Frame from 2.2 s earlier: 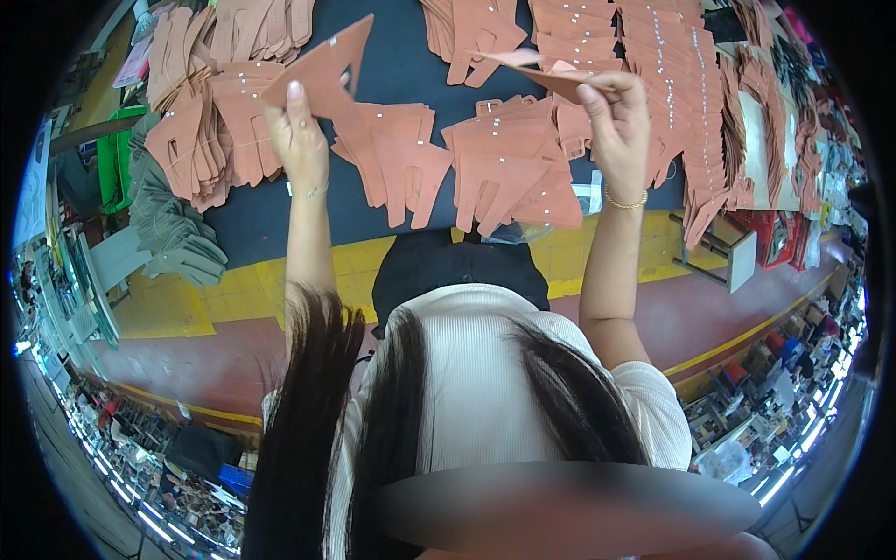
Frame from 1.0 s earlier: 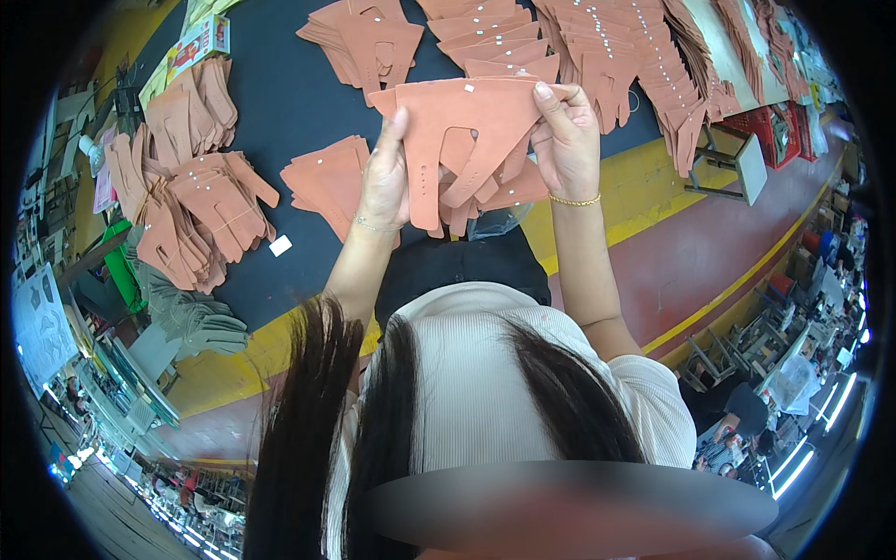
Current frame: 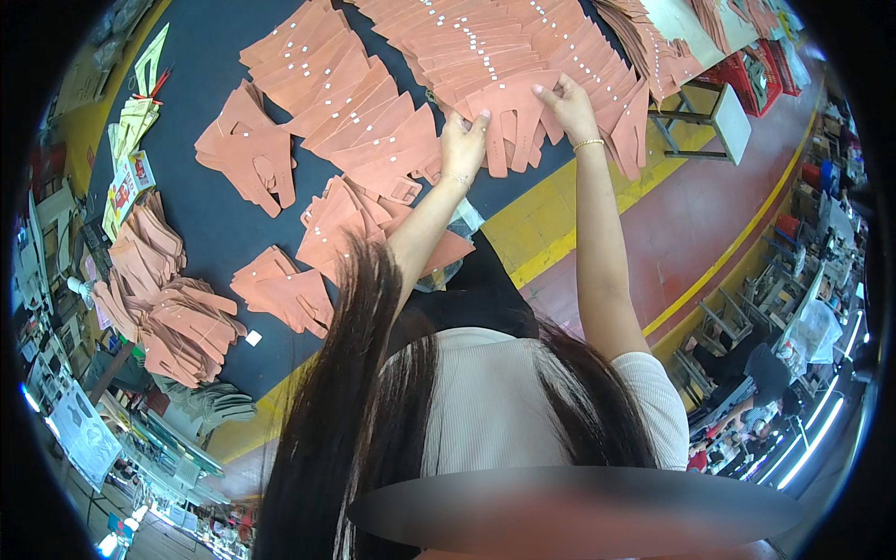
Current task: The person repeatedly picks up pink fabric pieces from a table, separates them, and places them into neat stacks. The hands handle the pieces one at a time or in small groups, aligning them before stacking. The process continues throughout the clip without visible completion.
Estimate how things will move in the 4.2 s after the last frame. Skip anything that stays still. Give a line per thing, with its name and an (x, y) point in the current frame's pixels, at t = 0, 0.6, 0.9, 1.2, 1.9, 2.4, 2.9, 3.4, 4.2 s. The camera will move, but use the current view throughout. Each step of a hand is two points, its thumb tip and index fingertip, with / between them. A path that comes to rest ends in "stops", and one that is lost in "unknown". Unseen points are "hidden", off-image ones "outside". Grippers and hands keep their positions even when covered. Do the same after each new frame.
pink fabric piece: hidden hidden hidden hidden (289, 279) (288, 281) (212, 298) (285, 267) (395, 237)
pink fabric piece: hidden hidden hidden hidden (367, 257) (355, 260) (257, 248) (306, 322) (413, 270)
left hand: (487, 111)/(484, 106) (487, 107)/(472, 103) (475, 157)/(448, 150) (372, 272)/(374, 266) (267, 280)/(260, 275) (264, 280)/(264, 281) (221, 310)/(222, 313) (255, 301)/(274, 273) (364, 265)/(380, 220)
right hand: (534, 87)/(536, 83) (534, 87)/(548, 78) (509, 102)/(530, 78) (394, 194)/(391, 184) (372, 211)/(361, 193) (354, 226)/(351, 217) (300, 235)/(291, 238) (318, 280)/(320, 263) (485, 210)/(499, 199)

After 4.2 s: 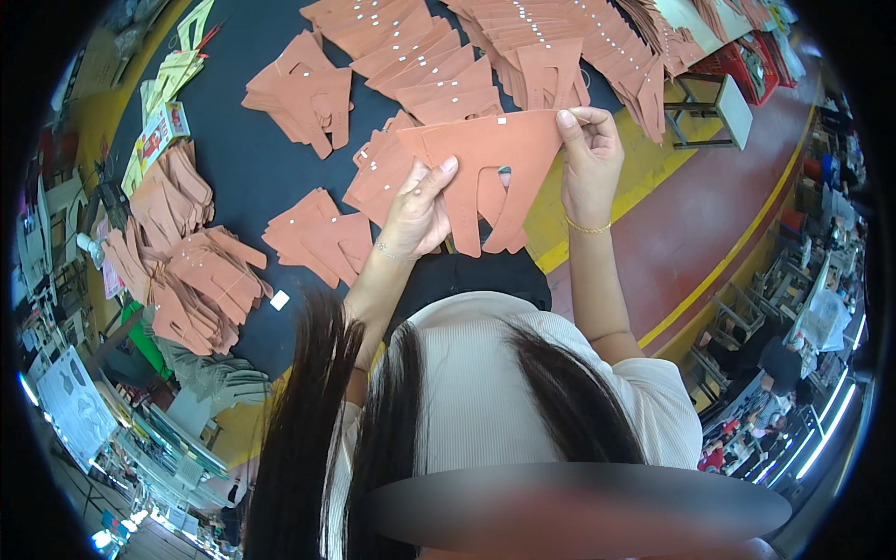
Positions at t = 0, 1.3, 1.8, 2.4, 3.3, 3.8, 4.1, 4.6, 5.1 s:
pink fabric piece: (469, 151) (549, 91) hidden hidden hidden hidden hidden hidden hidden
pink fabric piece: (497, 165) (555, 91) (557, 79) stops
left hand: (448, 159)/(458, 130) (527, 86)/(514, 83) (401, 231)/(399, 219) (330, 235)/(313, 233) (329, 247)/(332, 252) (327, 245)/(330, 254) (323, 245)/(331, 249) (308, 243)/(299, 247) (312, 240)/(307, 236)
right hand: (560, 116)/(568, 111) (570, 62)/(585, 54) (439, 141)/(433, 123) (426, 171)/(417, 143) (427, 166)/(423, 152) (467, 153)/(466, 145) (421, 150)/(416, 138) (403, 152)/(404, 139) (416, 164)/(403, 148)

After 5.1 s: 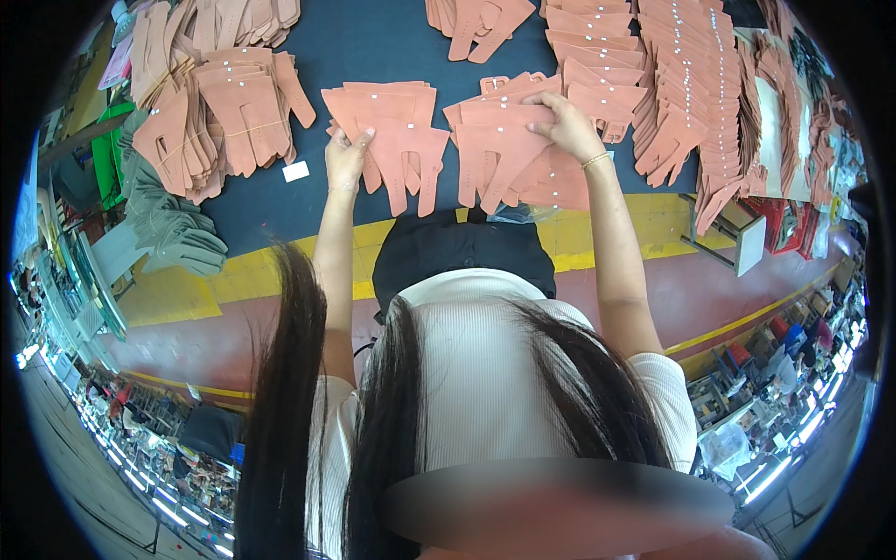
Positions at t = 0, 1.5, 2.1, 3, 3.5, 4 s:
pink fabric piece: (410, 158) (415, 170) (378, 128) (521, 142) (616, 162) (646, 148)
pink fabric piece: (504, 123) (497, 116) (571, 121) (585, 171) (657, 175) (671, 154)
left hand: (371, 128)/(365, 121) (389, 150)/(353, 134) (364, 116)/(359, 110) (523, 131)/(533, 110) (631, 155)/(628, 148) (649, 137)/(637, 131)
right hand: (529, 125)/(526, 103) (538, 114)/(534, 107) (627, 136)/(620, 117) (598, 158)/(606, 129) (666, 175)/(665, 174) (677, 149)/(676, 154)

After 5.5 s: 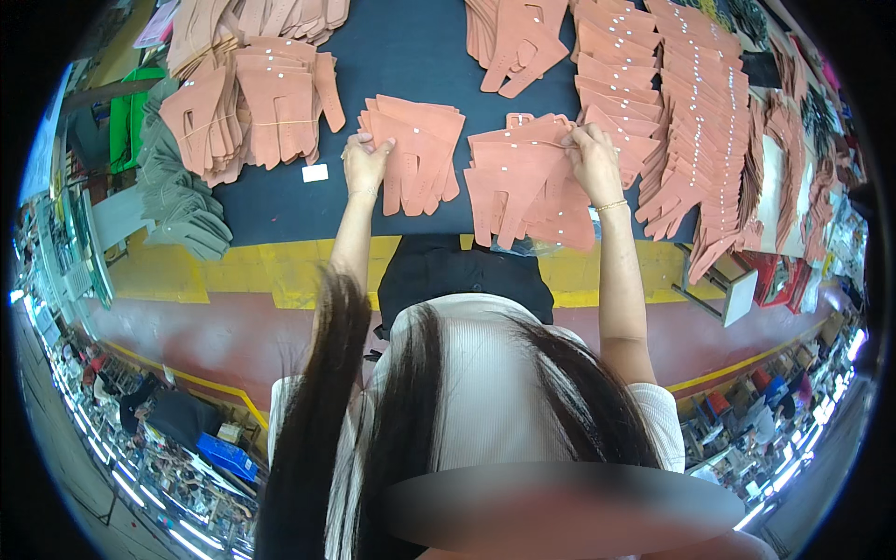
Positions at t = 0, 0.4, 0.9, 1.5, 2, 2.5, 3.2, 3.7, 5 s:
pink fabric piece: hidden hidden hidden hidden hidden hidden hidden (523, 150) (584, 111)
pink fabric piece: hidden hidden (421, 169) (419, 181) (420, 183) (420, 184) (418, 195) (418, 198) (407, 162)
left hand: (393, 143)/(366, 136) (392, 139)/(368, 137) (399, 144)/(387, 143) (398, 164)/(391, 160) (396, 166)/(385, 163) (394, 159)/(387, 154) (396, 171)/(392, 164) (396, 170)/(386, 167) (392, 104)/(371, 89)
right hand: (573, 151)/(571, 141) (571, 168)/(569, 156) (564, 151)/(566, 138) (565, 145)/(565, 133) (563, 146)/(564, 133) (565, 157)/(561, 147) (563, 143)/(562, 133) (563, 136)/(565, 126) (622, 132)/(623, 120)

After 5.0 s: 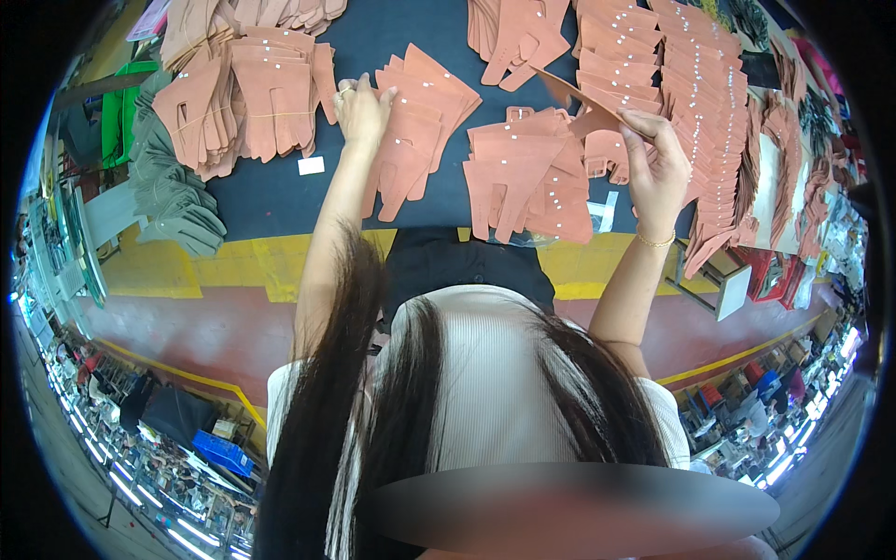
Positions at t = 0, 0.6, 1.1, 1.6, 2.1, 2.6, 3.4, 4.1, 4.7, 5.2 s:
pink fabric piece: (406, 109) (454, 73) (618, 111) (658, 160) (653, 210) (655, 196) (650, 197) hidden hidden hidden
pink fabric piece: (588, 106) (548, 199) (626, 154) (689, 192) (674, 230) (667, 204) (661, 204) (671, 205) stops
pink fabric piece: hidden hidden hidden hidden hidden hidden hidden hidden (431, 86) (359, 100)
pink fabric piece: hidden hidden hidden hidden hidden hidden hidden (454, 71) (457, 57) (402, 32)
left hand: (390, 95)/(369, 80) (427, 74)/(414, 70) (546, 56)/(547, 48) (622, 78)/(619, 68) (638, 196)/(629, 171) (650, 184)/(644, 174) (638, 183)/(629, 162) (418, 89)/(392, 77) (426, 87)/(412, 84) (351, 77)/(335, 59)
right hand: (625, 129)/(627, 117) (590, 208)/(596, 198) (644, 164)/(654, 157) (692, 189)/(694, 186) (688, 228)/(706, 220) (678, 195)/(681, 195) (676, 190)/(684, 190) (585, 127)/(594, 114) (472, 76)/(483, 68) (425, 58)/(424, 46)

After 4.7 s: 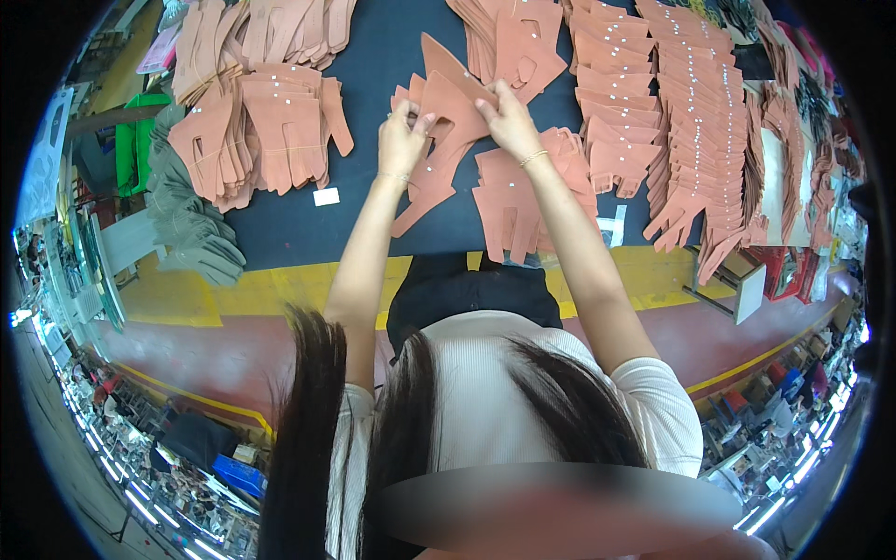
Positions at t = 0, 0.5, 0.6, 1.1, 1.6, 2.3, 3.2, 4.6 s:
pink fabric piece: (437, 115) (325, 185) (344, 194) (369, 198) (386, 203) stops
pink fabric piece: (459, 84) (404, 65) (383, 96) (444, 127) stops
left hand: (432, 115)/(419, 114) (359, 112)/(342, 95) (340, 144)/(321, 127) (343, 194)/(324, 176) (398, 131)/(384, 113) (417, 109)/(401, 104) (424, 109)/(414, 102) (381, 159)/(363, 129)
right hand: (475, 102)/(485, 93) (426, 91)/(425, 79) (408, 122)/(405, 108) (553, 172)/(554, 165) (545, 165)/(546, 151) (535, 175)/(541, 170) (543, 163)/(538, 139) (564, 160)/(559, 151)

